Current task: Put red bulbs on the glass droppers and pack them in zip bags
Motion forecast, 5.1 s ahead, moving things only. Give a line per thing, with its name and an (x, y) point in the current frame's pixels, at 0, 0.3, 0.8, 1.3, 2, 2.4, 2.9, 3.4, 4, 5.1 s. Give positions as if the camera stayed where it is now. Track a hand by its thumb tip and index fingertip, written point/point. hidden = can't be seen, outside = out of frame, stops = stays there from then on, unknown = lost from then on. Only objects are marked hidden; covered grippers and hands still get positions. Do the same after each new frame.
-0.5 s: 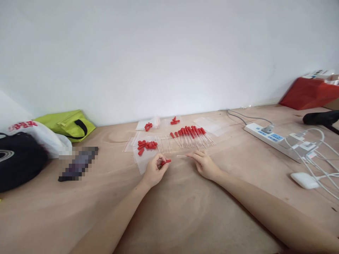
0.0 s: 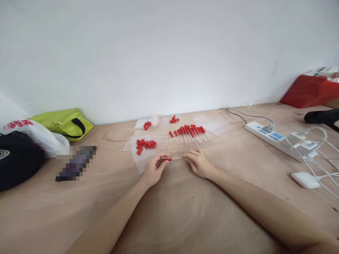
red rubber bulb: (168, 159) (169, 163) (170, 166) (167, 169) (176, 135) hidden hidden hidden hidden hidden
glass dropper tube: (178, 158) (177, 161) (178, 164) (177, 167) (180, 140) hidden hidden hidden hidden hidden
red rubber bulb: hidden hidden hidden hidden hidden (143, 150) (142, 151) (148, 152) (167, 159) (171, 166)
glass dropper tube: hidden hidden hidden hidden hidden hidden (169, 143) (176, 145) (179, 158) (177, 164)
left hand: (168, 161)/(170, 157) (170, 163)/(174, 164) (171, 167)/(173, 167) (173, 169)/(174, 169) (149, 151)/(147, 147) (146, 151)/(145, 144) (142, 153)/(143, 149) (149, 152)/(150, 151) (167, 160)/(171, 158) (172, 167)/(174, 168)
right hand: (188, 159)/(181, 159) (185, 161)/(180, 161) (186, 164)/(182, 165) (183, 166)/(181, 169) (179, 142)/(179, 144) (177, 139)/(179, 138) (173, 140)/(174, 142) (180, 146)/(181, 145) (184, 158)/(187, 158) (181, 162)/(183, 165)

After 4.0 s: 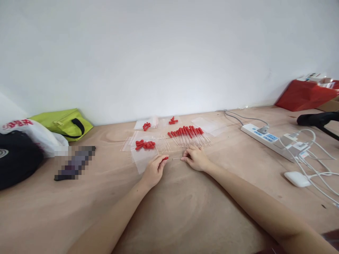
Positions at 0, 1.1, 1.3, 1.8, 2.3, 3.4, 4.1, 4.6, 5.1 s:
red rubber bulb: (166, 159) (169, 166) (166, 168) (165, 164) (177, 133) hidden hidden hidden hidden
glass dropper tube: (177, 159) (176, 164) (175, 166) (172, 164) (180, 139) hidden hidden hidden hidden
glass dropper tube: hidden hidden hidden hidden hidden (174, 144) (177, 159) (177, 157) (175, 162)
left hand: (166, 160)/(170, 158) (170, 167)/(172, 168) (171, 169)/(173, 170) (167, 164)/(169, 161) (162, 161)/(162, 159) (144, 144)/(146, 141) (159, 163)/(162, 157) (168, 164)/(165, 168) (167, 163)/(168, 165)
right hand: (183, 158)/(186, 158) (180, 162)/(182, 165) (179, 164)/(180, 167) (176, 165)/(175, 166) (179, 138)/(179, 137) (176, 146)/(179, 147) (184, 161)/(186, 158) (182, 157)/(184, 158) (179, 161)/(181, 162)

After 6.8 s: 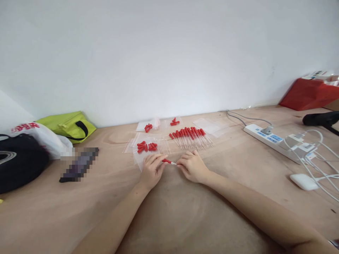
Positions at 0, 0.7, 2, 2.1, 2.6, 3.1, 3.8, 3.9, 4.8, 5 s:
red rubber bulb: (167, 161) (205, 136) hidden hidden hidden hidden hidden hidden hidden hidden
glass dropper tube: (174, 164) (208, 141) hidden hidden hidden hidden hidden hidden hidden hidden
red rubber bulb: hidden hidden hidden (153, 151) (157, 149) (162, 148) (171, 165) (169, 163) (171, 165) (171, 166)
glass dropper tube: hidden hidden (171, 148) (172, 148) (180, 155) (181, 153) (181, 155) (180, 157) (178, 164) (178, 164)
left hand: (166, 162)/(167, 158) (166, 164)/(166, 164) (154, 147)/(156, 144) (159, 149)/(158, 144) (161, 149)/(162, 149) (162, 149)/(165, 147) (172, 165)/(174, 165) (171, 164)/(173, 164) (172, 167)/(174, 167) (173, 167)/(174, 167)
right hand: (180, 164)/(179, 166) (204, 138)/(203, 139) (173, 150)/(174, 152) (174, 151)/(175, 152) (186, 159)/(185, 161) (185, 157)/(186, 156) (188, 157)/(184, 157) (187, 158)/(182, 159) (185, 164)/(179, 165) (184, 165)/(180, 166)

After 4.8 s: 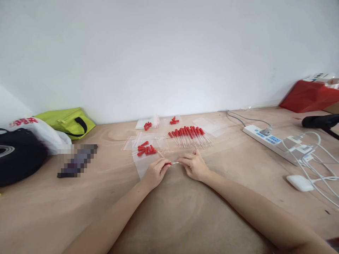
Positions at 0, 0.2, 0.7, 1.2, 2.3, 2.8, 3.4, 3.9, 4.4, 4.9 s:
red rubber bulb: hidden hidden hidden hidden (143, 151) (148, 148) (168, 159) (170, 162) (170, 165) (166, 166)
glass dropper tube: hidden hidden hidden hidden (161, 155) (178, 153) (178, 156) (176, 161) (176, 164) (175, 166)
left hand: (170, 165)/(171, 166) (171, 166)/(171, 166) (172, 167)/(173, 167) (167, 161)/(170, 158) (148, 151)/(146, 148) (151, 149)/(153, 146) (168, 161)/(168, 158) (170, 164)/(174, 163) (171, 166)/(173, 166) (172, 167)/(172, 167)
right hand: (183, 163)/(177, 163) (182, 164)/(177, 165) (179, 164)/(175, 167) (178, 162)/(177, 162) (163, 157)/(169, 157) (183, 156)/(183, 157) (184, 160)/(179, 159) (184, 161)/(177, 161) (183, 164)/(180, 165) (180, 165)/(179, 168)

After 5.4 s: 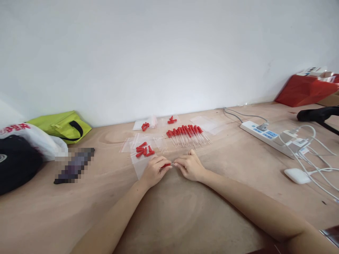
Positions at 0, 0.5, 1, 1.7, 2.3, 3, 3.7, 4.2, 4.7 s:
red rubber bulb: (167, 165) (175, 139) (174, 134) hidden hidden hidden hidden hidden hidden
glass dropper tube: (174, 164) (183, 143) (177, 140) hidden hidden hidden hidden hidden hidden
red rubber bulb: hidden hidden hidden (151, 153) (152, 154) (166, 159) (171, 163) (168, 165) (168, 166)
glass dropper tube: hidden hidden hidden (164, 143) (180, 153) (176, 156) (176, 161) (176, 163) (176, 164)
left hand: (172, 167)/(171, 166) (167, 165)/(167, 153) (168, 166)/(169, 157) (153, 155)/(154, 153) (153, 155)/(155, 152) (168, 159)/(168, 155) (171, 163)/(173, 165) (171, 164)/(172, 166) (173, 166)/(173, 168)
right hand: (176, 164)/(175, 167) (186, 146)/(184, 147) (179, 137)/(179, 137) (167, 142)/(169, 144) (186, 151)/(185, 153) (184, 156)/(181, 156) (187, 158)/(178, 159) (186, 162)/(180, 162) (182, 164)/(179, 165)

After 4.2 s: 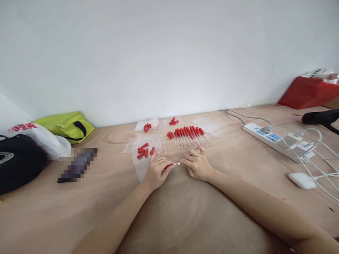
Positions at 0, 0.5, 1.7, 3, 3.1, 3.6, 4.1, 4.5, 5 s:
red rubber bulb: (169, 166) (170, 167) (175, 134) hidden hidden hidden hidden hidden hidden
glass dropper tube: (177, 164) (177, 165) (177, 140) hidden hidden hidden hidden hidden hidden
red rubber bulb: (153, 151) (153, 151) (153, 151) (171, 165) (171, 165) (171, 161) (173, 166) (173, 166) (169, 164)
right hand: (187, 164)/(182, 164) (184, 165)/(180, 166) (176, 138)/(177, 139) (184, 160)/(187, 158) (183, 159)/(187, 159) (184, 159)/(186, 160) (182, 162)/(184, 164) (183, 163)/(184, 166) (181, 161)/(181, 164)

